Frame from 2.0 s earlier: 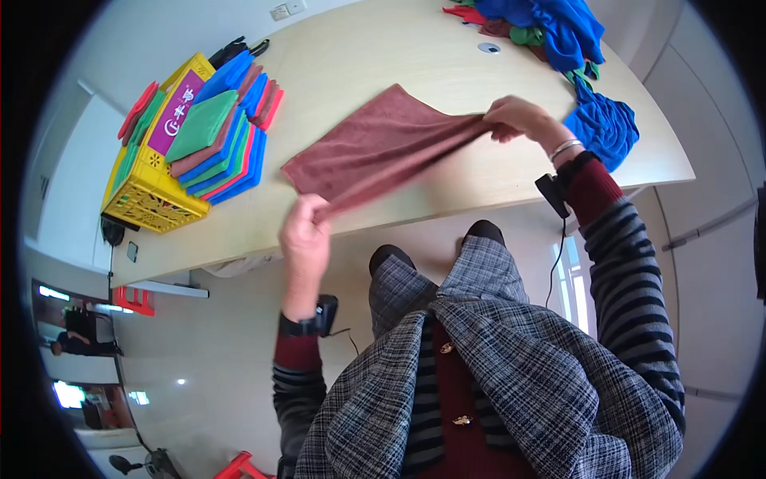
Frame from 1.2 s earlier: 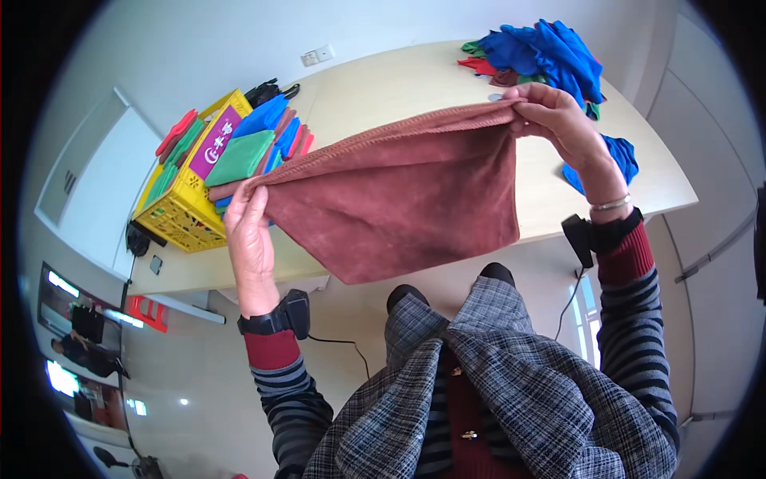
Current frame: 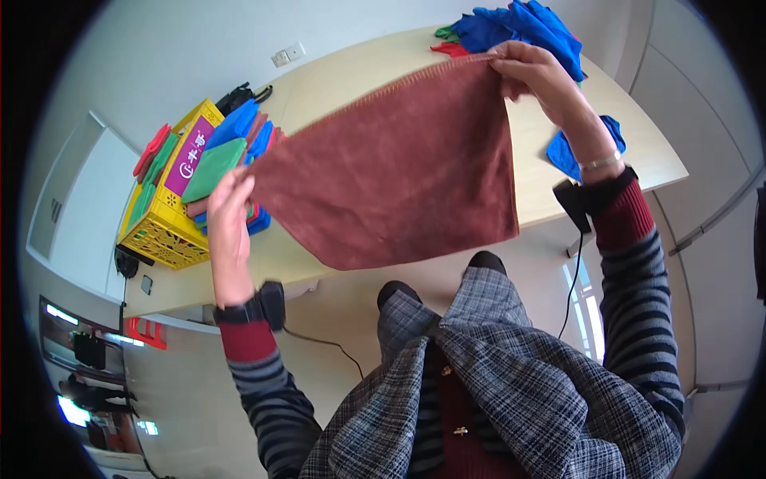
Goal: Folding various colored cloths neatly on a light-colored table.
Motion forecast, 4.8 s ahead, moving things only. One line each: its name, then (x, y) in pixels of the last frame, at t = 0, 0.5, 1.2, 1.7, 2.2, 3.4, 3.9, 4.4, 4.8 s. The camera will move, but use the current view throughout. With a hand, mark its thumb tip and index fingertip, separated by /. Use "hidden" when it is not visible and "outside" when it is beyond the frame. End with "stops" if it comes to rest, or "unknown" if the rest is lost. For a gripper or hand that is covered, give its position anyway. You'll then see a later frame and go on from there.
reddish-brown cloth: (397, 170) (381, 104) (393, 202) (398, 215) (389, 194) (403, 199) (409, 202) (407, 188) (408, 191)
left hand: (247, 177)/(251, 164) (281, 156)/(282, 147) (319, 260)/(320, 257) (322, 172)/(319, 182) (302, 154)/(304, 154) (286, 155)/(284, 149) (333, 153)/(332, 153) (354, 218)/(351, 206) (345, 262)/(342, 250)
right hand: (492, 59)/(487, 59) (490, 82)/(483, 77) (489, 223)/(483, 220) (442, 138)/(437, 132) (449, 113)/(448, 115) (457, 99)/(457, 103) (457, 122)/(457, 122) (435, 212)/(423, 185) (476, 243)/(467, 215)

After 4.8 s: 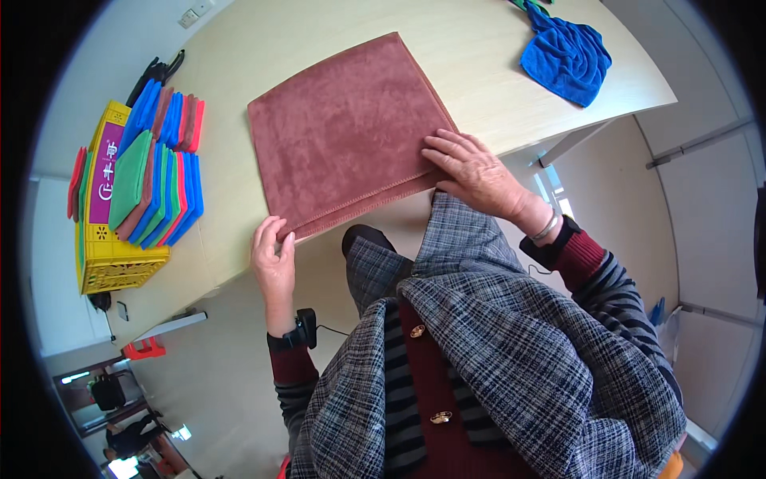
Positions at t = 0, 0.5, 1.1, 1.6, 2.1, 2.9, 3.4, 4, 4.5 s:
reddish-brown cloth: (345, 134) (347, 134) (372, 121) (381, 119) (378, 118) (350, 133) (342, 146) (361, 134) (359, 139)
left hand: (291, 236)/(283, 223) (290, 230)/(286, 221) (360, 52)/(366, 49) (385, 38)/(390, 39) (390, 40)/(392, 39) (314, 224)/(308, 204) (319, 233)/(312, 209) (339, 194)/(333, 172) (303, 116)/(284, 99)
right hand: (443, 183)/(427, 151) (457, 155)/(450, 147) (450, 152)/(449, 146) (448, 153)/(445, 147) (458, 158)/(451, 155) (436, 172)/(427, 153) (414, 184)/(398, 160) (391, 80)/(378, 57) (362, 86)/(353, 61)

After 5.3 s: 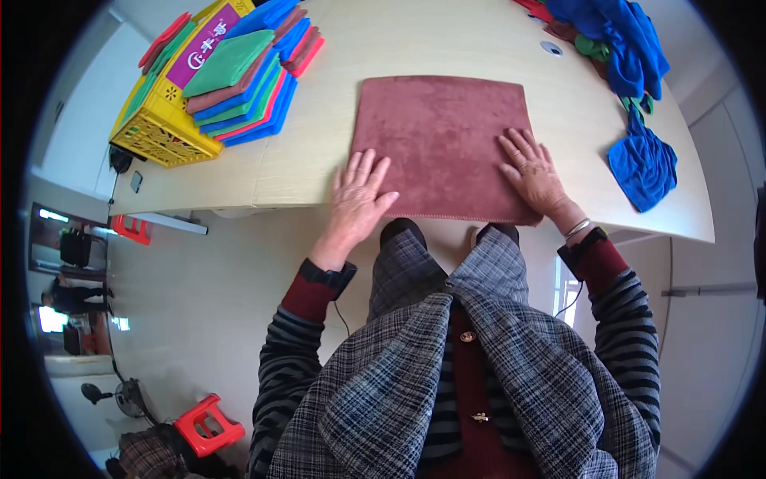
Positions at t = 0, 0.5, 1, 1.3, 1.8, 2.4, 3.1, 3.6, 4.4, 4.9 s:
reddish-brown cloth: (443, 146) (445, 149) (447, 150) (447, 154) (449, 153) (451, 133) (452, 134) (448, 139) stops
left hand: (394, 195)/(384, 158) (364, 215)/(373, 184) (353, 210)/(363, 187) (361, 218)/(362, 192) (362, 214)/(368, 197) (371, 108)/(370, 108) (365, 119)/(355, 113) (360, 144)/(347, 125) (413, 195)/(413, 160) (422, 148)/(412, 120)
right hand: (502, 171)/(504, 136) (518, 216)/(507, 184) (531, 213)/(522, 183) (521, 214)/(517, 184) (539, 200)/(534, 187) (520, 117)/(517, 117) (526, 125)/(531, 133) (533, 144)/(540, 140) (475, 177)/(487, 145) (431, 147)/(437, 119)

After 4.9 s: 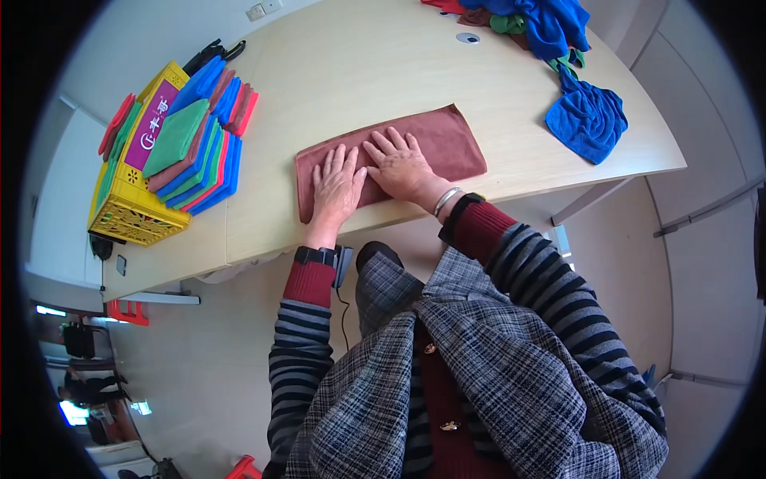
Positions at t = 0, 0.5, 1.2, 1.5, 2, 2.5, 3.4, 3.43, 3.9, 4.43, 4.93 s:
left hand: (362, 172)/(348, 148) (353, 166)/(335, 142) (350, 157)/(337, 137) (342, 158)/(331, 140) (372, 171)/(359, 148) (323, 185)/(306, 167) (340, 164)/(326, 142) (350, 157)/(337, 134) (326, 161)/(310, 144) (359, 183)/(342, 161) (325, 208)/(315, 184)
right hand: (370, 169)/(370, 140) (409, 140)/(410, 111) (385, 142)/(386, 117) (384, 142)/(386, 122) (378, 164)/(378, 137) (452, 136)/(453, 112) (401, 140)/(399, 114) (382, 144)/(378, 118) (424, 123)/(427, 107) (398, 167)/(398, 139) (465, 153)/(469, 125)

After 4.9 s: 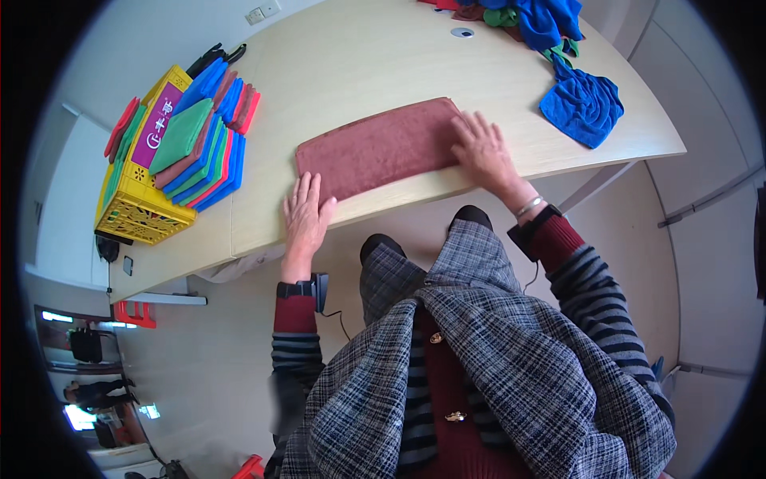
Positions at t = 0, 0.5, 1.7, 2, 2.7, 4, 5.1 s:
left hand: (326, 198)/(315, 175) (308, 200)/(310, 181) (354, 164)/(341, 142) (333, 165)/(317, 147) (342, 156)/(331, 137) (309, 184)/(292, 169) (316, 154)/(309, 136)
right hand: (461, 140)/(464, 113) (469, 148)/(459, 139) (390, 136)/(393, 111) (436, 119)/(442, 100) (384, 132)/(386, 111) (462, 131)/(466, 111) (425, 119)/(414, 97)

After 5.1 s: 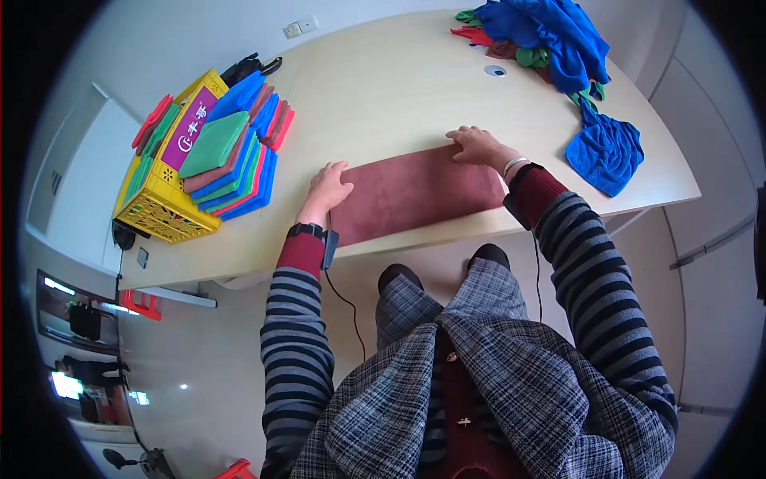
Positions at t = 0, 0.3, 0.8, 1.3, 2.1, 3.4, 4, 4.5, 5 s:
reddish-brown cloth: (413, 192) (413, 192) (416, 171) (419, 185) (421, 182) (420, 184) (421, 184) (387, 194) (397, 184)
left hand: (347, 181)/(342, 161) (345, 182)/(342, 172) (334, 203)/(341, 198) (363, 201)/(366, 189) (371, 188)/(359, 167) (347, 190)/(327, 183) (355, 185)/(350, 184) (318, 187)/(321, 178) (358, 146)/(361, 143)
right hand: (456, 158)/(447, 134) (460, 154)/(457, 142) (485, 172)/(483, 166) (442, 187)/(441, 174) (465, 160)/(472, 136) (418, 185)/(421, 155) unknown

